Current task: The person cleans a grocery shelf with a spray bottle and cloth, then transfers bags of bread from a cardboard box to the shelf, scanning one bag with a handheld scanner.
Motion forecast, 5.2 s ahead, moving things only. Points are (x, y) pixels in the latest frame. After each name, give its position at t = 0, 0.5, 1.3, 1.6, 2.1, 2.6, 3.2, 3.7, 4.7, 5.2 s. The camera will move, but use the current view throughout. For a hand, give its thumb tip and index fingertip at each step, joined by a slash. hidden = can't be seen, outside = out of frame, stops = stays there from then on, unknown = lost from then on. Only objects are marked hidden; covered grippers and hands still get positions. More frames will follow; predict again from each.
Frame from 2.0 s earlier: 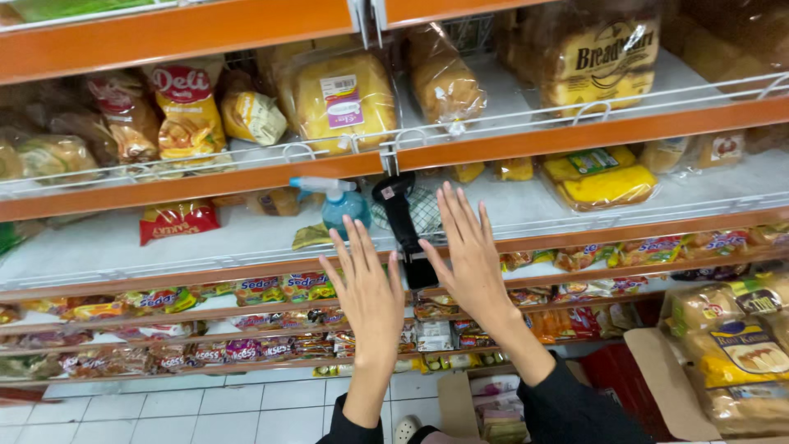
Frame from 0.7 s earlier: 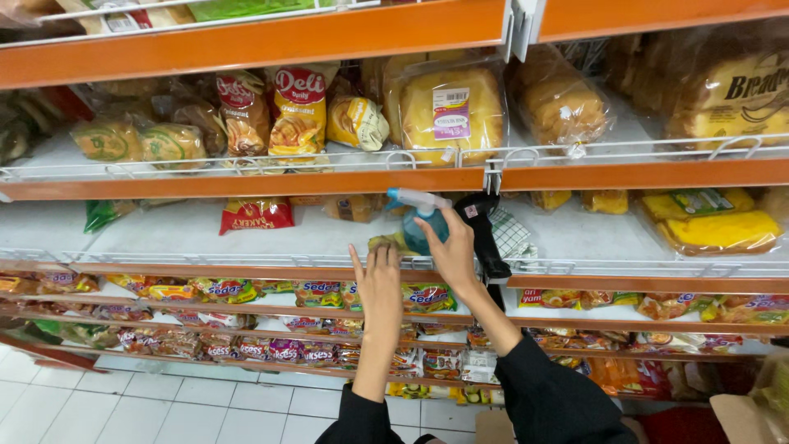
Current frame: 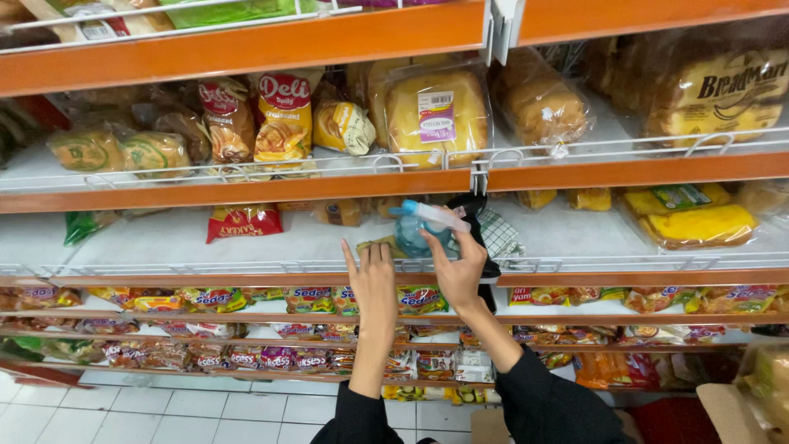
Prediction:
blue spray bottle: (423, 232) (495, 261) (770, 359) outside outside outside outside outside outside outside
yellow cleaning cloth: (377, 247) (420, 251) (737, 290) outside outside outside outside outside outside outside
left hand: (378, 269)/(381, 250) (398, 242)/(397, 237) (692, 270)/(696, 262) outside outside outside outside outside outside outside
right hand: (425, 232)/(438, 211) (501, 252)/(512, 230) (733, 313)/(747, 269) outside outside outside outside outside outside outside

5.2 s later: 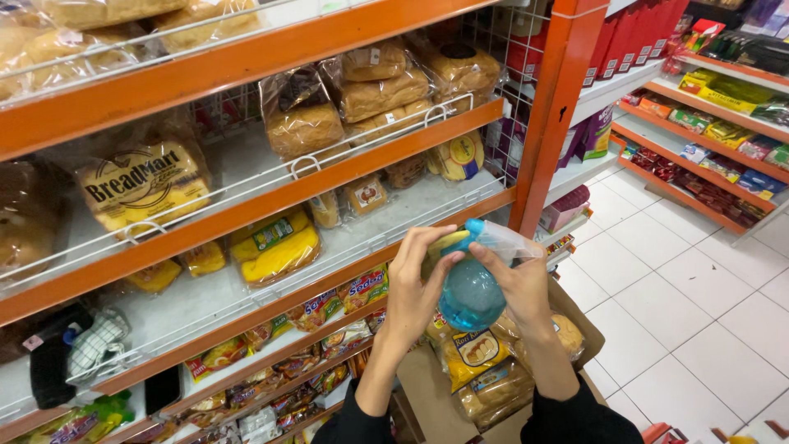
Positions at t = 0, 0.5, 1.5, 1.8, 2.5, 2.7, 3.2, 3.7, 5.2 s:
blue spray bottle: (472, 282) (480, 278) (481, 270) (481, 269) (477, 267) (469, 267) (447, 268) (426, 265) (289, 249)
yellow cleaning cloth: (446, 243) (456, 238) (457, 230) (457, 228) (454, 226) (445, 227) (421, 229) (384, 234) (248, 202)
left hand: (460, 255)/(451, 226) (468, 250)/(460, 222) (472, 243)/(462, 215) (472, 241)/(464, 212) (466, 239)/(458, 211) (457, 240)/(449, 212) (433, 241)/(424, 213) (405, 239)/(382, 206) (229, 205)/(254, 179)
right hand: (474, 248)/(473, 229) (483, 244)/(483, 226) (483, 234)/(483, 217) (482, 233)/(482, 215) (479, 230)/(479, 212) (470, 231)/(470, 214) (447, 232)/(448, 215) (422, 231)/(421, 217) (289, 230)/(307, 227)

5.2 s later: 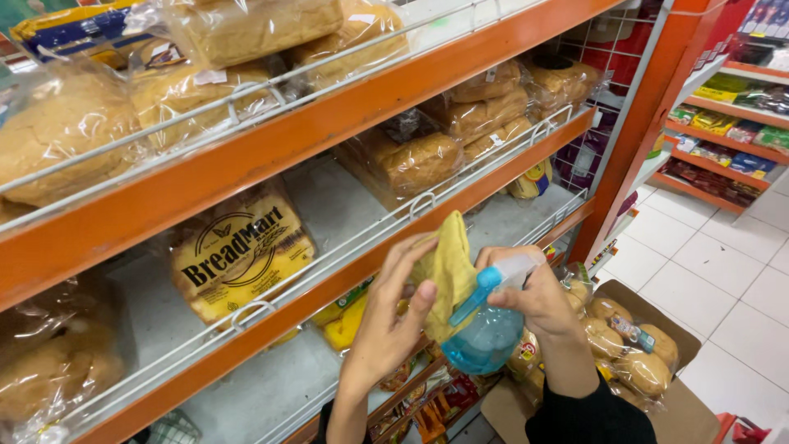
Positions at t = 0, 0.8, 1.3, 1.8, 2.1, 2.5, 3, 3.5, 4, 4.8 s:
blue spray bottle: (486, 323) (442, 335) (444, 335) (447, 332) (448, 329) (446, 321) (441, 315) (486, 287) (523, 209) (547, 169)
yellow cleaning cloth: (446, 274) (410, 266) (417, 275) (426, 271) (433, 267) (434, 260) (427, 254) (435, 245) (462, 168) (470, 140)
left hand: (435, 284)/(435, 242) (396, 288)/(414, 248) (404, 287)/(421, 248) (407, 275)/(439, 256) (413, 272)/(444, 255) (413, 262)/(446, 249) (413, 265)/(441, 248) (387, 238)/(400, 256) (476, 183)/(451, 142) (480, 134)/(465, 112)
right hand: (491, 302)/(494, 291) (435, 324)/(437, 307) (437, 319)/(432, 296) (434, 327)/(451, 319) (434, 322)/(451, 316) (432, 313)/(448, 308) (428, 304)/(442, 300) (493, 275)/(499, 269) (524, 201)/(525, 196) (541, 156)/(543, 159)

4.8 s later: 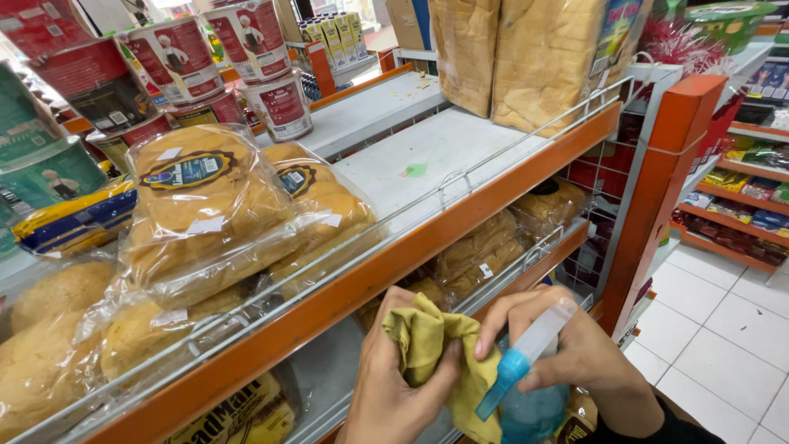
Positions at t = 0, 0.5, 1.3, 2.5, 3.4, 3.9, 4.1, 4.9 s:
blue spray bottle: (533, 395) (532, 379) (521, 310) (639, 153) (648, 156) (671, 154) (691, 155) (637, 172)
yellow cleaning cloth: (444, 352) (436, 342) (454, 294) (404, 187) stops
left hand: (454, 345)/(436, 322) (472, 352)/(408, 272) (469, 308)/(460, 238) (370, 214)/(393, 146) (370, 206)/(392, 143) (387, 203)/(394, 139) (391, 206)/(394, 143) (403, 202)/(390, 146)
right hand: (523, 388)/(529, 366) (517, 343)/(498, 329) (501, 263)/(478, 250) (480, 136)/(542, 161) (490, 100)/(534, 137) (526, 99)/(573, 124) (545, 92)/(585, 120) (469, 124)/(529, 161)

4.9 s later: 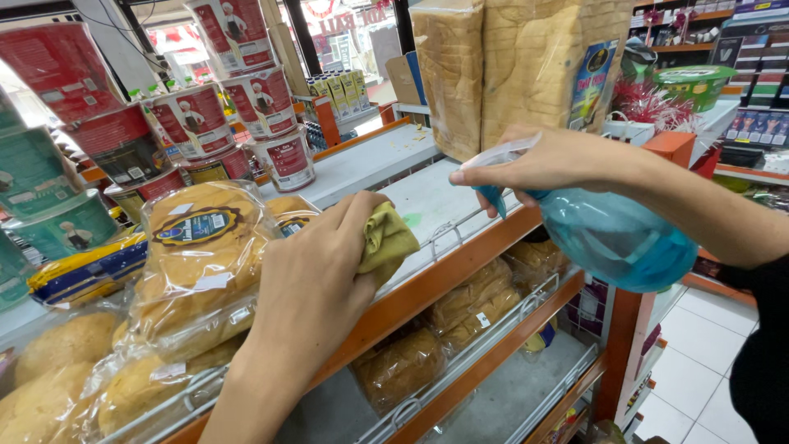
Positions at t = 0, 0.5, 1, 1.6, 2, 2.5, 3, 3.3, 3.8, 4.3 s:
blue spray bottle: (598, 226) (600, 255) (517, 397) outside outside outside outside outside outside outside
yellow cleaning cloth: (386, 241) (440, 315) outside outside outside outside outside outside outside outside
left hand: (390, 256)/(378, 209) (428, 332)/(422, 288) outside outside outside outside outside outside outside outside
right hand: (449, 186)/(506, 215) (498, 171)/(502, 209) (452, 350)/(431, 363) outside outside outside outside outside outside outside

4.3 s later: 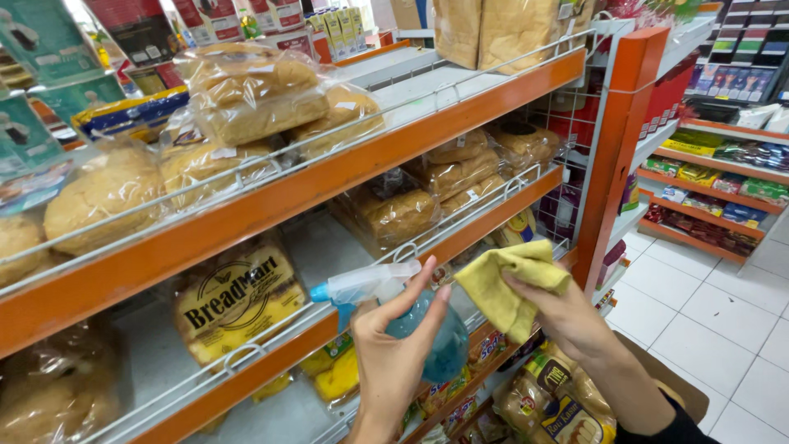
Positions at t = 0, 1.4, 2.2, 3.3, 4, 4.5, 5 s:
blue spray bottle: (417, 326) outside outside outside outside hidden hidden
yellow cleaning cloth: (512, 284) outside (273, 410) (323, 417) (540, 355) (548, 83) outside
left hand: (444, 297)/(432, 259) outside outside outside (524, 329)/(516, 320) (530, 46)/(524, 34) outside
right hand: (507, 274)/(496, 254) outside/(246, 440) (270, 401)/(267, 389) (326, 395)/(315, 395) (554, 350)/(512, 320) (544, 108)/(529, 70) outside

